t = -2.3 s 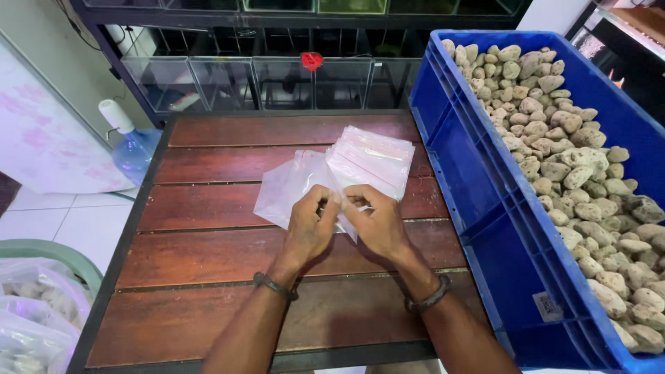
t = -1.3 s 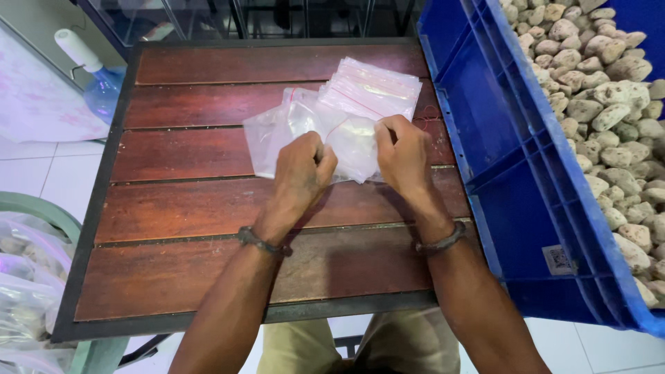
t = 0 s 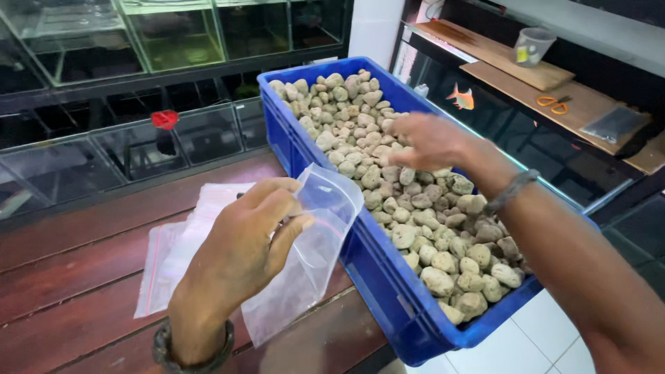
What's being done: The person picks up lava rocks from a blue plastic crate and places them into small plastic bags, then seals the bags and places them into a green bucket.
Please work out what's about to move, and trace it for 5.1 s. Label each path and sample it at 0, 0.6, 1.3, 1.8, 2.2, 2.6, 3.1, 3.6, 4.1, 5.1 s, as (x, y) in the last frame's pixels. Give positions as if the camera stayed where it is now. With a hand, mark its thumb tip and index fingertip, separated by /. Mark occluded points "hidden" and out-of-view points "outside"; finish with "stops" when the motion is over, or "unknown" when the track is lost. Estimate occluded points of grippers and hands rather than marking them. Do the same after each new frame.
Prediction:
clear zip bag: (306, 252) (340, 211) (343, 212) (337, 232) (337, 233) (334, 229) stops
handful of beige lava rocks: hidden (395, 176) (366, 143) (342, 151) (346, 188) (321, 245) stops
handful of beige lava rocks: hidden hidden hidden hidden hidden hidden hidden hidden (376, 182) (374, 165)
left hand: (308, 220)/(293, 225) (330, 203)/(314, 206) (336, 200)/(319, 204) (338, 197)/(329, 201) (335, 199)/(326, 206) (335, 200)/(321, 207) (333, 203)/(319, 209) (331, 204)/(316, 211) (332, 204)/(316, 213) (333, 203)/(322, 209)
right hand: (386, 161)/(385, 130) (380, 183)/(383, 170) (351, 145)/(344, 151) (326, 119)/(333, 151) (322, 150)/(329, 170) (373, 89)/(366, 115) (348, 189)/(345, 158) (346, 194)/(348, 163) (360, 189)/(357, 178) (371, 176)/(364, 169)

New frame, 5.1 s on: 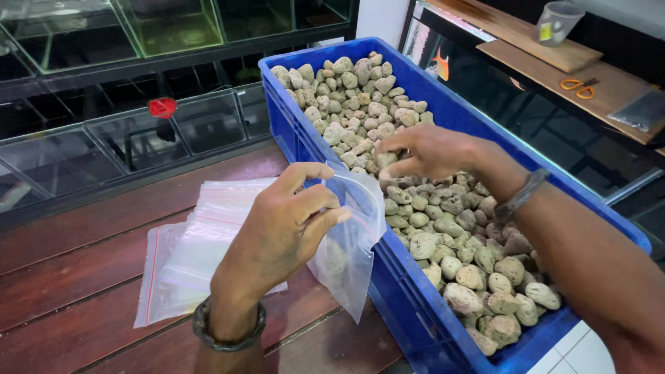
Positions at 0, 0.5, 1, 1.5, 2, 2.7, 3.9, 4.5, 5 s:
clear zip bag: (346, 241) (345, 246) (345, 242) (343, 243) (342, 243) (347, 246) (343, 258) (340, 248) (298, 258)
handful of beige lava rocks: (389, 161) (345, 168) (336, 262) (333, 260) (331, 260) (334, 260) hidden hidden hidden
handful of beige lava rocks: hidden hidden hidden (390, 193) (391, 196) (368, 150) (346, 272) (338, 268) (297, 277)
left hand: (346, 212)/(333, 218) (342, 212)/(336, 209) (344, 214)/(334, 219) (343, 216)/(329, 224) (342, 217)/(327, 224) (346, 216)/(334, 222) (344, 237)/(331, 240) (314, 200)/(312, 203) (268, 225)/(270, 227)
right hand: (385, 174)/(377, 165) (344, 167)/(321, 162) (357, 174)/(346, 183) (392, 208)/(378, 189) (387, 216)/(375, 204) (350, 165)/(345, 150) (354, 263)/(360, 256) (369, 245)/(377, 244) (353, 245)/(357, 238)

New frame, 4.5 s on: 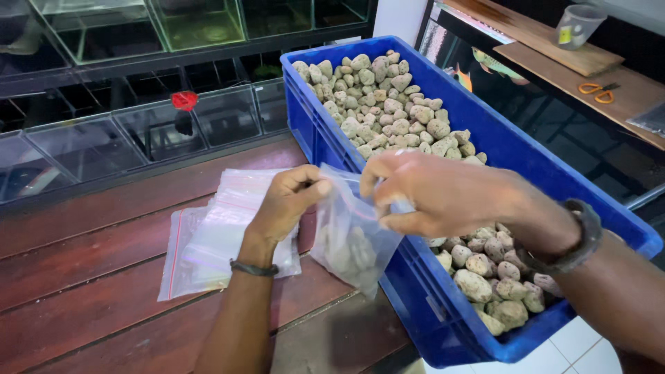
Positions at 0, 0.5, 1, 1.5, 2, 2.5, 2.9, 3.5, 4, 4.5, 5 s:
clear zip bag: (353, 231) (313, 238) (308, 252) (302, 252) (292, 250) (292, 265) (289, 274) (285, 286) (283, 294) stops
handful of beige lava rocks: (351, 249) (312, 255) (303, 269) (294, 266) (288, 279) (288, 296) (287, 301) (284, 307) (281, 313) stops
left hand: (330, 186)/(327, 189) (286, 205)/(288, 208) (274, 228)/(279, 228) (296, 300)/(278, 239) (297, 305)/(283, 260) (291, 291)/(281, 263) (261, 260)/(265, 256) (263, 259)/(265, 257) (277, 263)/(272, 252) (283, 264)/(270, 243) (228, 268)/(215, 249)
right hand: (382, 227)/(389, 227) (366, 226)/(371, 221) (310, 309)/(353, 239) (282, 294)/(294, 248) (289, 302)/(295, 257) (297, 279)/(303, 246) (325, 235)/(317, 250) (307, 254)/(313, 235) (301, 263)/(286, 252) (296, 263)/(287, 268) (301, 261)/(294, 264)

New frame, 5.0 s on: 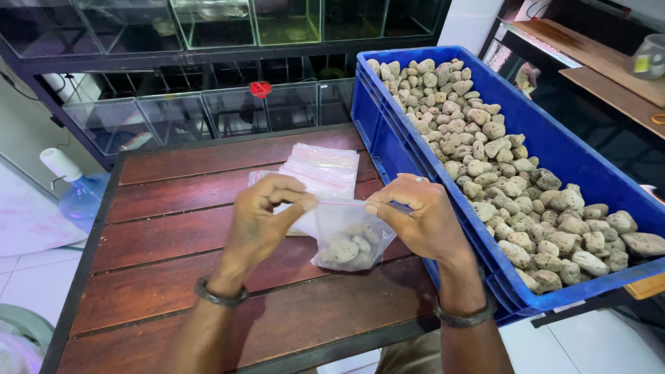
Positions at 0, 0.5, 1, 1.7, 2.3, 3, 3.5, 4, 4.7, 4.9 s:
clear zip bag: (351, 233) (351, 232) (353, 229) (354, 225) (343, 225) (206, 296) outside outside outside outside
handful of beige lava rocks: (350, 246) (349, 246) (351, 242) (350, 241) (341, 242) (213, 321) outside hidden hidden hidden
left hand: (311, 204)/(305, 187) (347, 203)/(346, 192) (345, 197)/(344, 196) (340, 192)/(338, 190) (331, 217)/(321, 198) (177, 345)/(184, 322) outside outside outside outside
right hand: (371, 206)/(366, 206) (368, 203)/(364, 202) (374, 197)/(369, 194) (400, 193)/(410, 197) (361, 194)/(365, 198) (185, 266)/(192, 260) outside outside outside outside

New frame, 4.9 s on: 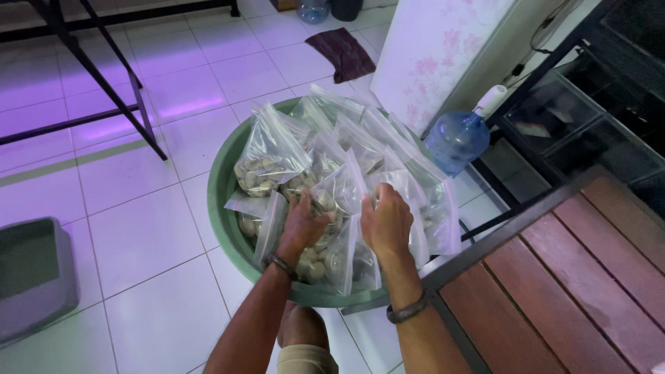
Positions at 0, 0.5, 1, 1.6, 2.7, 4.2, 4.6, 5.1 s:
left hand: (340, 217)/(309, 191) (454, 290)/(441, 256) outside outside outside outside outside outside
right hand: (366, 196)/(375, 196) (555, 330)/(562, 311) outside outside outside outside outside outside

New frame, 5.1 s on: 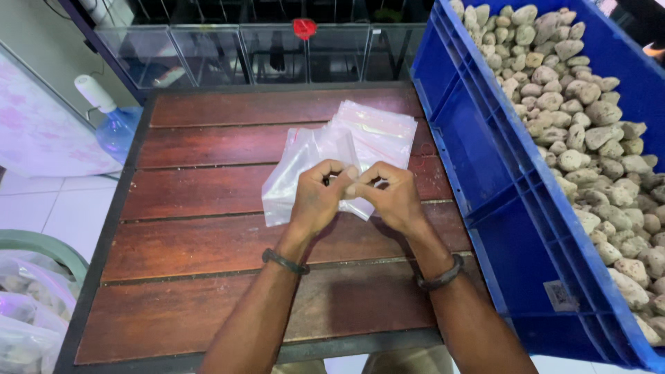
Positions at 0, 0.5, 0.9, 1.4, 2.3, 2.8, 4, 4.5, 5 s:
clear zip bag: (310, 177) (314, 167) (314, 167) (314, 168) (311, 170) (309, 177) (300, 189) stops
left hand: (351, 169)/(351, 170) (358, 173)/(353, 168) (351, 175)/(356, 172) (351, 176)/(357, 172) (351, 174)/(351, 182) (352, 179)/(349, 186) (350, 178)/(342, 189) stops
right hand: (350, 189)/(357, 183) (359, 183)/(356, 179) (362, 181)/(356, 179) (359, 184)/(358, 181) (366, 181)/(363, 184) (362, 176)/(357, 175) (359, 178)/(353, 181) stops

